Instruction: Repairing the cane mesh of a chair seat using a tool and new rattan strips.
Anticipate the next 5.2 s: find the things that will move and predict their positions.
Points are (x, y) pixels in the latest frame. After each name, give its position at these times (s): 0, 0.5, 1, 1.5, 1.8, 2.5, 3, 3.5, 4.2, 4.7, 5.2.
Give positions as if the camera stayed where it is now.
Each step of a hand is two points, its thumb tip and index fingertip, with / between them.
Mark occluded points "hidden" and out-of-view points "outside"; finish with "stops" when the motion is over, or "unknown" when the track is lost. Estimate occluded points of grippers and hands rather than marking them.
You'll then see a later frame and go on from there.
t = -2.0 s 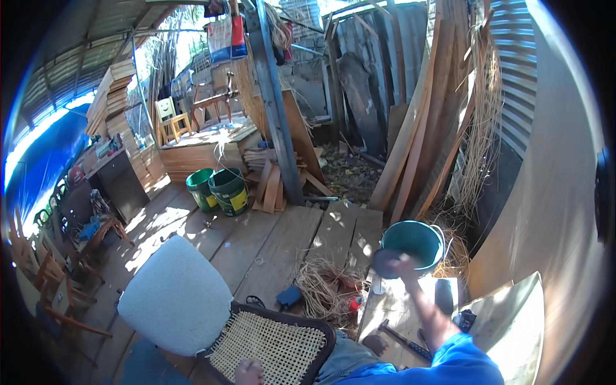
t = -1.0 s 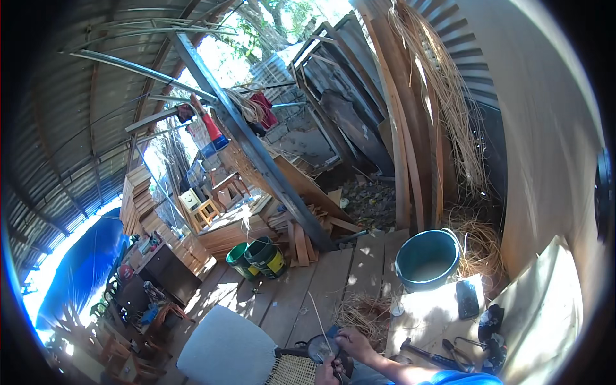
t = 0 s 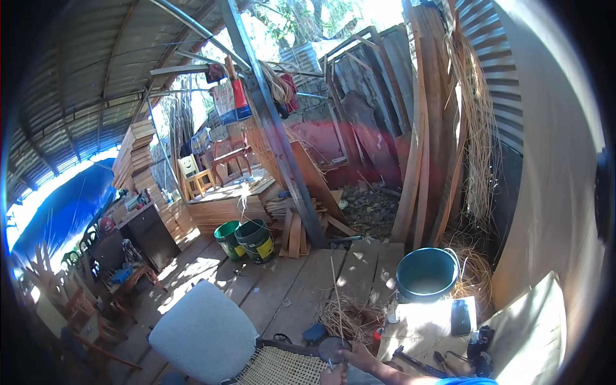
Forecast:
round dark tin: (333, 349) (394, 301) (429, 345) (427, 351) stops
metal weaving tool with dark handle: (331, 366) (322, 370) (315, 374) (317, 376) (341, 377) outside hidden hidden outside outside outside
thin rattan strip: (337, 300) (354, 351) (311, 344) (310, 335) (353, 370) (348, 374) (361, 362) (364, 357) (354, 369) (340, 383) outside
left hand: (340, 360)/(345, 367) (321, 379)/(324, 384) (323, 370)/(326, 373) (325, 371)/(331, 376) (349, 373)/(353, 374) outside outside outside outside outside outside
right hand: (337, 351)/(337, 346) (407, 303)/(408, 298) (433, 339)/(436, 336) (414, 350)/(413, 345) (361, 369)/(358, 370) (367, 354)/(366, 358) (378, 336)/(376, 336) (377, 332)/(375, 331) (382, 330)/(378, 332) (418, 250)/(417, 234) (359, 359)/(355, 360)

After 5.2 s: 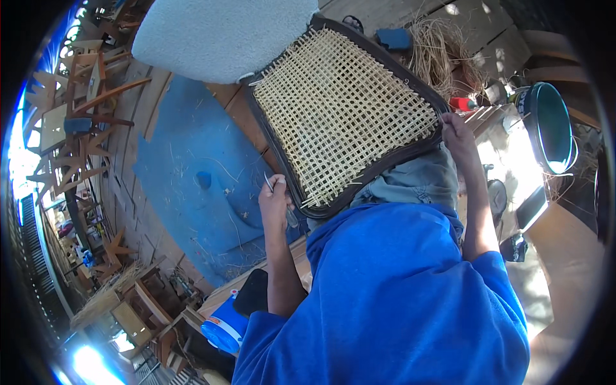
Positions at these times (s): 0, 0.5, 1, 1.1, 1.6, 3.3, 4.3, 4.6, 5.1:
metal weaving tool with dark handle: (280, 200) (339, 178) (245, 128) (245, 118) (251, 112) (404, 150) hidden hidden hidden
thin rattan strip: (371, 146) (431, 176) (347, 135) (347, 131) (344, 133) (470, 147) (488, 109) (486, 98) (480, 91)
left hand: (281, 177)/(283, 177) (353, 180)/(350, 180) (259, 127)/(257, 131) (259, 119)/(256, 124) (262, 110)/(260, 118) (407, 158)/(394, 162) (389, 142)/(389, 143) (397, 140)/(386, 141) (396, 141)/(388, 141)
right hand: (442, 126)/(436, 120) (363, 183)/(356, 166) (429, 141)/(430, 143) (430, 138)/(432, 141) (429, 143)/(437, 146) (569, 107)/(565, 104) (421, 119)/(422, 116) stops

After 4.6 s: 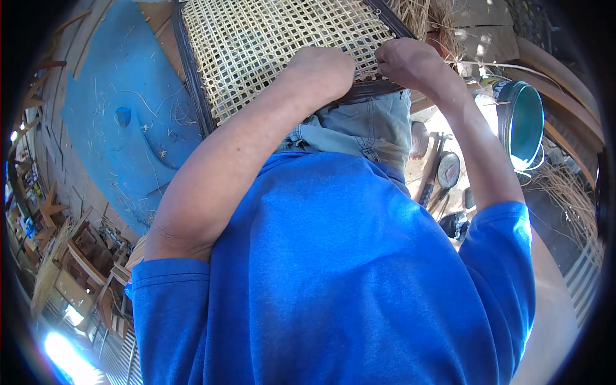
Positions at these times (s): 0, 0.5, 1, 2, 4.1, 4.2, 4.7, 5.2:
metal weaving tool with dark handle: hidden hidden hidden (280, 54) (269, 61) (268, 60) (339, 56) (326, 59)
thin rattan strip: (476, 64) (472, 54) (458, 52) (304, 65) (312, 66) (313, 66) (359, 59) (366, 82)
left hand: (348, 76)/(333, 75) (347, 77)/(335, 76) (340, 71)/(337, 71) (266, 69)/(255, 68) (257, 65)/(246, 70) (260, 64)/(245, 69) (326, 70)/(318, 67) (323, 74)/(310, 79)
right hand: (384, 62)/(386, 61) (385, 61)/(382, 62) (377, 64)/(374, 64) (316, 61)/(315, 56) (363, 72)/(365, 72) (363, 70)/(363, 67) (382, 64)/(387, 64) (407, 85)/(411, 79)

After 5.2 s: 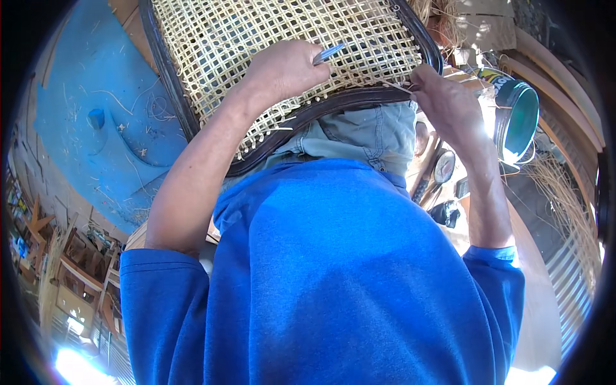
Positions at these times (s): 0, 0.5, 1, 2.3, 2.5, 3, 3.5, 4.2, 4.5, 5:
metal weaving tool with dark handle: (327, 54) (290, 44) (208, 25) (364, 63) (353, 54) (335, 48) (371, 66) (375, 71) (378, 74) (368, 84)
thin rattan strip: (371, 81) (358, 76) (315, 62) (322, 51) (322, 51) (265, 55) (286, 58) (286, 59) (287, 62) (287, 55)
large metal shears: hidden hidden hidden (385, 209) (402, 216) (438, 215) (438, 168) (428, 155) (419, 148) (413, 139)
left hand: (324, 71)/(308, 76) (293, 57)/(267, 61) (222, 31)/(204, 33) (368, 73)/(349, 71) (364, 66)/(345, 72) (346, 57)/(343, 59) (370, 81)/(365, 73) (373, 83)/(366, 70) (374, 86)/(369, 73) unknown
right hand: (417, 90)/(421, 83) (431, 106)/(432, 103) (408, 90)/(409, 98) (372, 209)/(376, 203) (387, 205)/(390, 199) (438, 209)/(414, 187) (404, 118)/(396, 150) (387, 114)/(388, 142) (380, 119)/(384, 141) (377, 125)/(381, 137)

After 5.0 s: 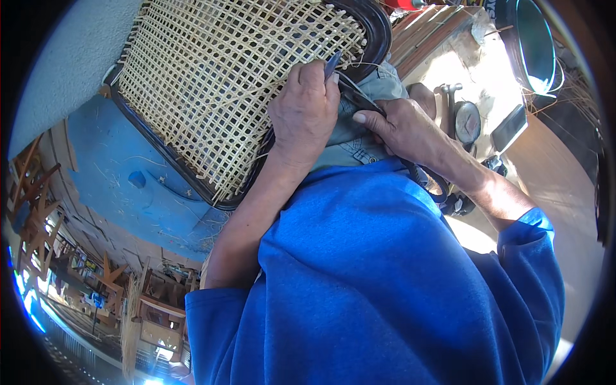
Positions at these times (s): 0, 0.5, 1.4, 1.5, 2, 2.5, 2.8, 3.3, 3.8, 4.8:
metal weaving tool with dark handle: (325, 81) (315, 101) (207, 229) (208, 237) (286, 253) (264, 249) (245, 245) (202, 234) (255, 87) (314, 45)
thin rattan strip: (246, 88) (243, 81) (243, 81) (243, 81) (243, 81) (243, 81) (243, 81) (243, 81) (243, 81) (344, 74)
large metal shears: (385, 125) (394, 152) hidden hidden hidden hidden (420, 196) (426, 212) (426, 212) hidden
right hand: (355, 117)/(374, 122) (373, 165)/(380, 148) (423, 174)/(408, 162) (417, 166)/(403, 155) (377, 105)/(375, 93) (434, 179)/(440, 174) (421, 183)/(426, 178) (410, 155)/(411, 149) (422, 160)/(421, 155) (416, 167)/(417, 151)

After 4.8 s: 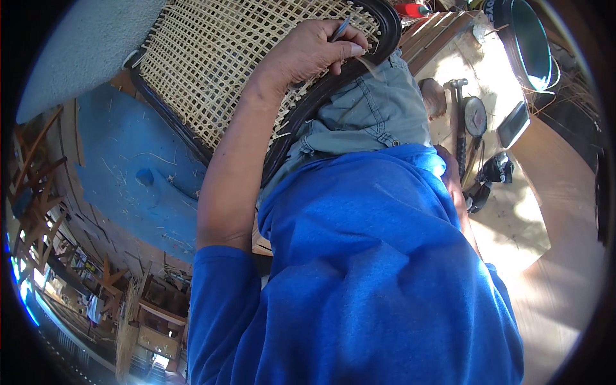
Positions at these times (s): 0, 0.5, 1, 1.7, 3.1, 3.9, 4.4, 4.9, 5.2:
metal weaving tool with dark handle: (340, 31) (349, 34) (333, 40) (346, 54) (295, 49) (252, 91) (251, 89) (250, 89) (245, 85)
thin rattan strip: (364, 62) (377, 55) (354, 56) (362, 52) (329, 56) (300, 53) (295, 54) stops
left hand: (360, 49)/(365, 48) (366, 60)/(364, 55) (342, 57)/(332, 57) (333, 60)/(328, 54) (305, 56)/(290, 61) (256, 40)/(249, 50) (247, 38)/(240, 52) (247, 35)/(240, 51) (248, 43)/(247, 54)
right hand: (427, 160)/(427, 146) (423, 160)/(433, 141) (437, 152)/(430, 142) (428, 148)/(423, 146) (370, 48)/(363, 40) (374, 50)/(368, 45) (380, 48)/(369, 42) (364, 41)/(369, 30) (362, 42)/(363, 28)

